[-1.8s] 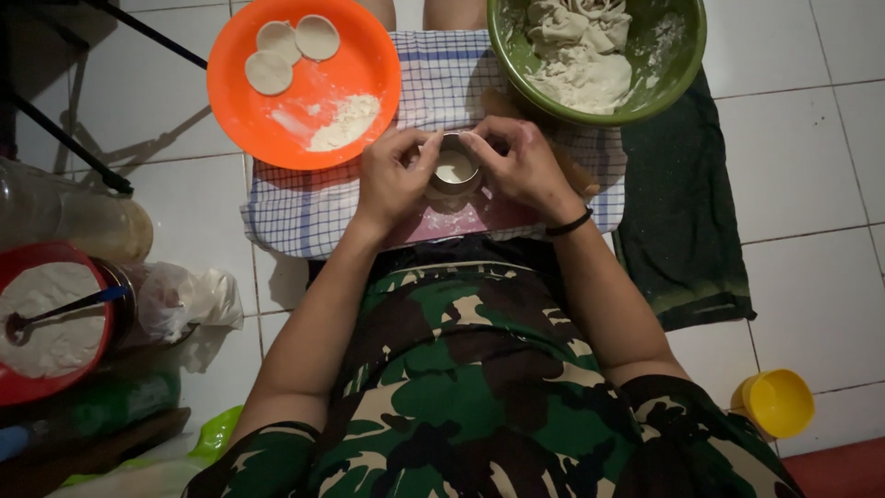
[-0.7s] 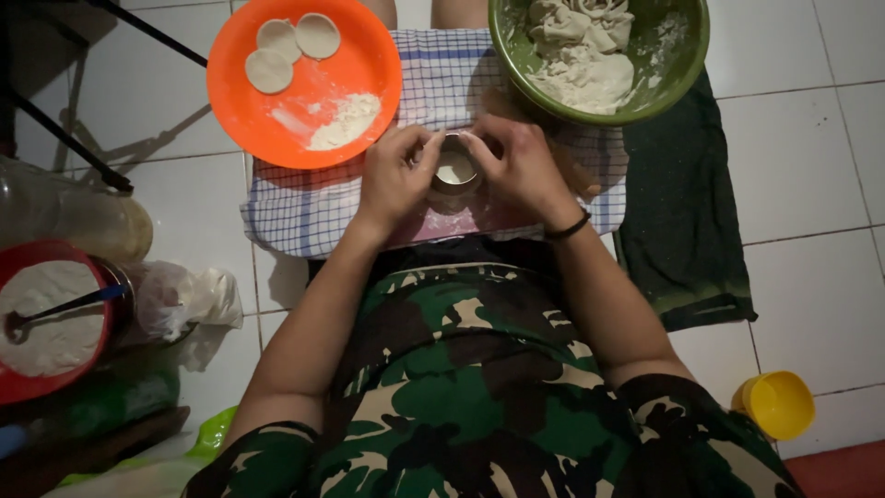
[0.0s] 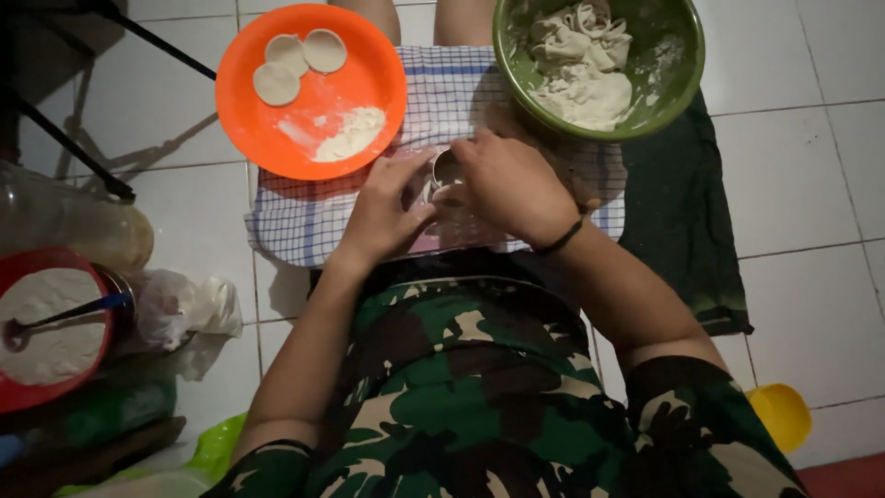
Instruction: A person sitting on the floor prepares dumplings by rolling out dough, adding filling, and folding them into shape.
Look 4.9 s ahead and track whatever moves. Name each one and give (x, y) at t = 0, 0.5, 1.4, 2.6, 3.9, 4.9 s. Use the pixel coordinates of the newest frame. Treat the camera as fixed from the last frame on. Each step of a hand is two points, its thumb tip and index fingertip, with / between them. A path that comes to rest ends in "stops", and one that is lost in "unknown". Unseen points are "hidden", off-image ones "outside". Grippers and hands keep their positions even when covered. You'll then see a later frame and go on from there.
round metal dough cutter: (448, 169) (442, 170) (419, 84) (431, 76) stops
flat round dough wrapper: (455, 183) (455, 183) (455, 183) (455, 183) (455, 183) (438, 189)
left hand: (438, 212)/(434, 151) (434, 214)/(435, 152) (433, 214)/(429, 179) (455, 215)/(450, 196) (431, 188)/(441, 176) (440, 196)/(433, 156)
right hand: (453, 190)/(465, 160) (438, 199)/(460, 180) (420, 109)/(436, 56) (477, 181)/(483, 168) unknown

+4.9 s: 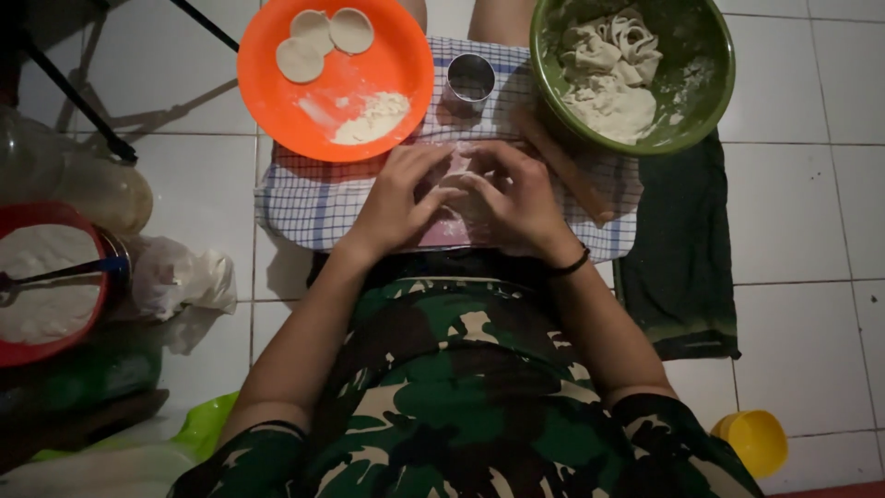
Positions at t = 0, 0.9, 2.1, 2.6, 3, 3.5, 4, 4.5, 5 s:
flat round dough wrapper: (458, 184) (331, 47) stops
green mixing bowl: (632, 59) (632, 59) (647, 48) (631, 44) stops
left hand: (458, 191)/(456, 150) (329, 41)/(330, 37) (563, 4)/outside outside outside outside outside outside outside
right hand: (460, 180)/(465, 158) (455, 178)/(456, 160) (654, 68)/(651, 56) (614, 62)/(589, 58) (613, 56)/(591, 48) (617, 51)/(598, 41) (608, 116)/(568, 74) (566, 87)/(575, 88) (554, 107)/(556, 95)

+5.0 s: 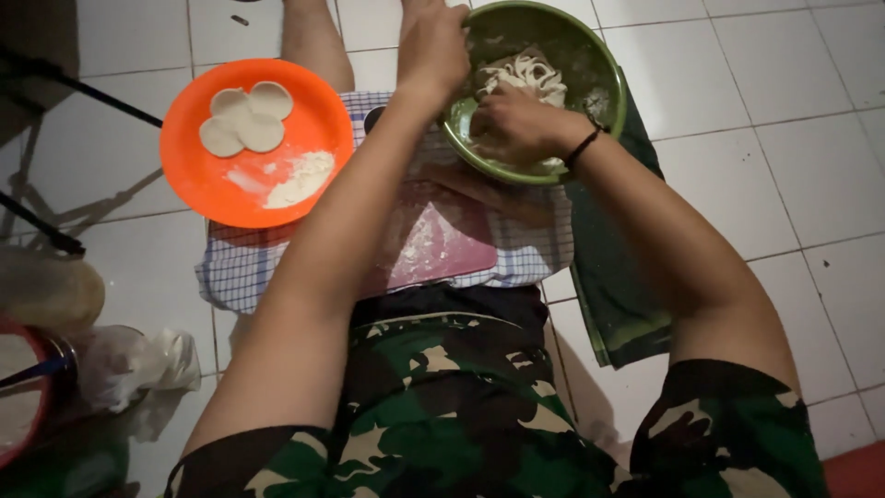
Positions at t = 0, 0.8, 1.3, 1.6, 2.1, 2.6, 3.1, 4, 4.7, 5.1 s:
small lump of dough: hidden hidden hidden hidden (502, 70) (509, 58) (514, 59) (510, 62) (516, 88) (441, 229)
left hand: (455, 37)/(464, 26) (458, 39)/(462, 26) (450, 37)/(455, 28) (454, 34)/(457, 25) (482, 46)/(503, 12) (495, 61)/(495, 59) (502, 80)/(501, 64) (509, 67)/(484, 61) (499, 108)/(497, 53) (449, 243)/(444, 216)
right hand: (483, 150)/(483, 139) (497, 154)/(491, 142) (502, 134)/(494, 119) (509, 126)/(498, 117) (513, 86)/(503, 70) (519, 69)/(514, 61) (518, 69)/(515, 52) (518, 69)/(499, 67) (507, 104)/(514, 66) (441, 232)/(449, 220)

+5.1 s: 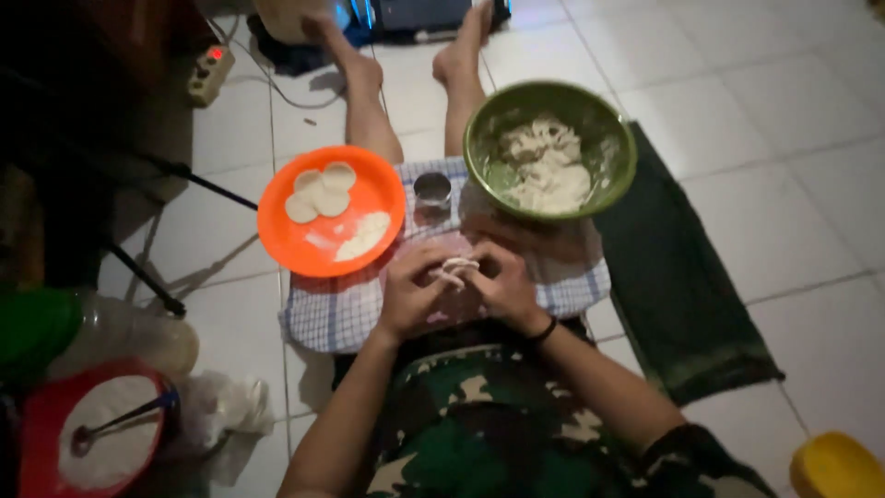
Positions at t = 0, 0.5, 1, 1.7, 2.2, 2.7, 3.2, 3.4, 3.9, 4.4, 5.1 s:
small lump of dough: (455, 268) (439, 261) (431, 262) (429, 257) (431, 252) (422, 270) (418, 274) (410, 271) (426, 265) (421, 271) (415, 273)
left hand: (462, 280)/(457, 256) (440, 266)/(439, 255) (433, 261)/(429, 254) (427, 251)/(430, 251) (425, 249)/(426, 247) (416, 276)/(411, 265) (420, 280)/(407, 269) (413, 274)/(399, 271) (421, 278)/(417, 264) (415, 273)/(411, 266) (414, 271)/(412, 270)
right hand: (457, 271)/(463, 260) (438, 280)/(439, 257) (429, 277)/(433, 258) (426, 269)/(431, 250) (425, 264)/(431, 248) (414, 284)/(423, 259) (416, 292)/(412, 253) (412, 289)/(412, 257) (430, 267)/(428, 251) (418, 283)/(423, 255) (420, 277)/(422, 257)

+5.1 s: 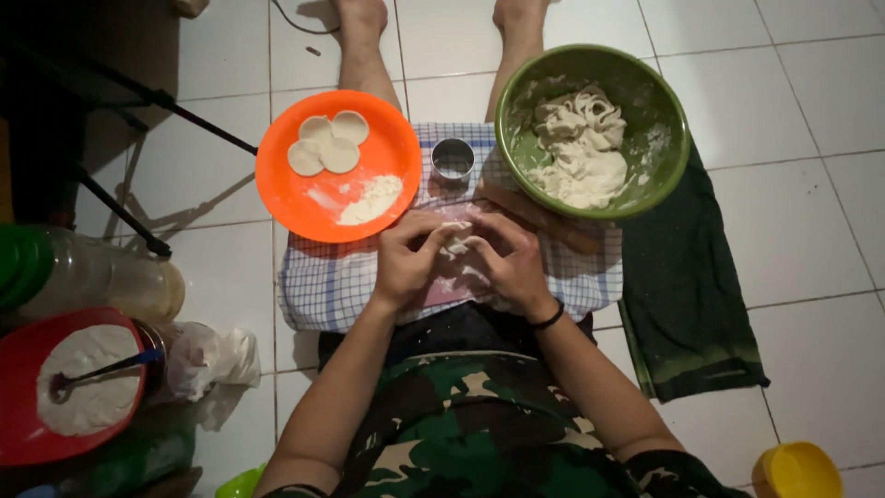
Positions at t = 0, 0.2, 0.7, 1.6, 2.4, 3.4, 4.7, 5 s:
left hand: (457, 230)/(454, 228) (461, 234)/(459, 230) (462, 239)/(453, 218) (467, 245)/(461, 227) (451, 231)/(452, 226) (452, 231)/(451, 223) (450, 231)/(452, 222) (464, 244)/(458, 226)

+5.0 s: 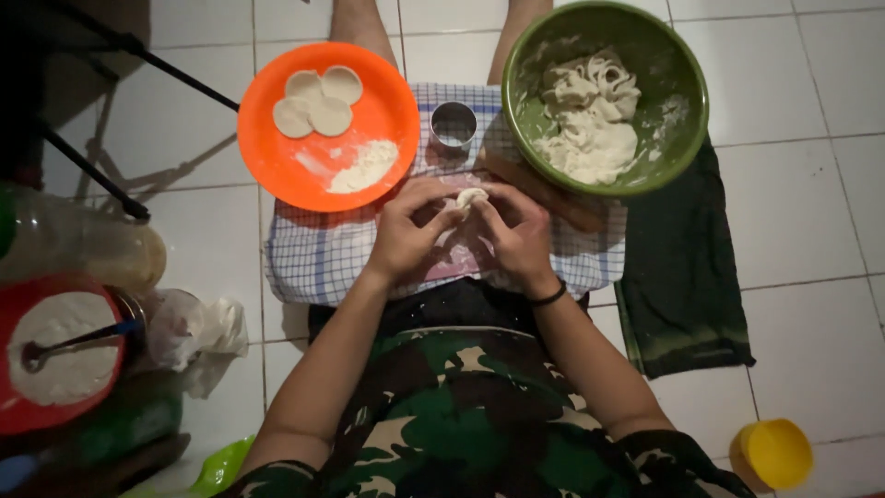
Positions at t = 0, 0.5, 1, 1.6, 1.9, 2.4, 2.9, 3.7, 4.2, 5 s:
small lump of dough: (470, 199) (460, 202) (466, 213) (453, 205) (461, 208) (460, 212) (454, 210) (452, 211) (467, 219) (472, 213)
left hand: (465, 214)/(459, 195) (458, 210)/(454, 204) (464, 224)/(457, 210) (443, 200)/(442, 195) (457, 219)/(452, 204) (467, 226)/(458, 205) (451, 209)/(447, 201) (449, 207)/(443, 199) (457, 222)/(459, 213) (459, 223)/(459, 201)
right hand: (473, 204)/(477, 190) (452, 220)/(463, 188) (464, 219)/(469, 214) (454, 218)/(463, 195) (461, 219)/(471, 204) (463, 219)/(467, 208) (452, 227)/(464, 205) (447, 230)/(459, 205) (461, 228)/(471, 217) (467, 216)/(471, 203)

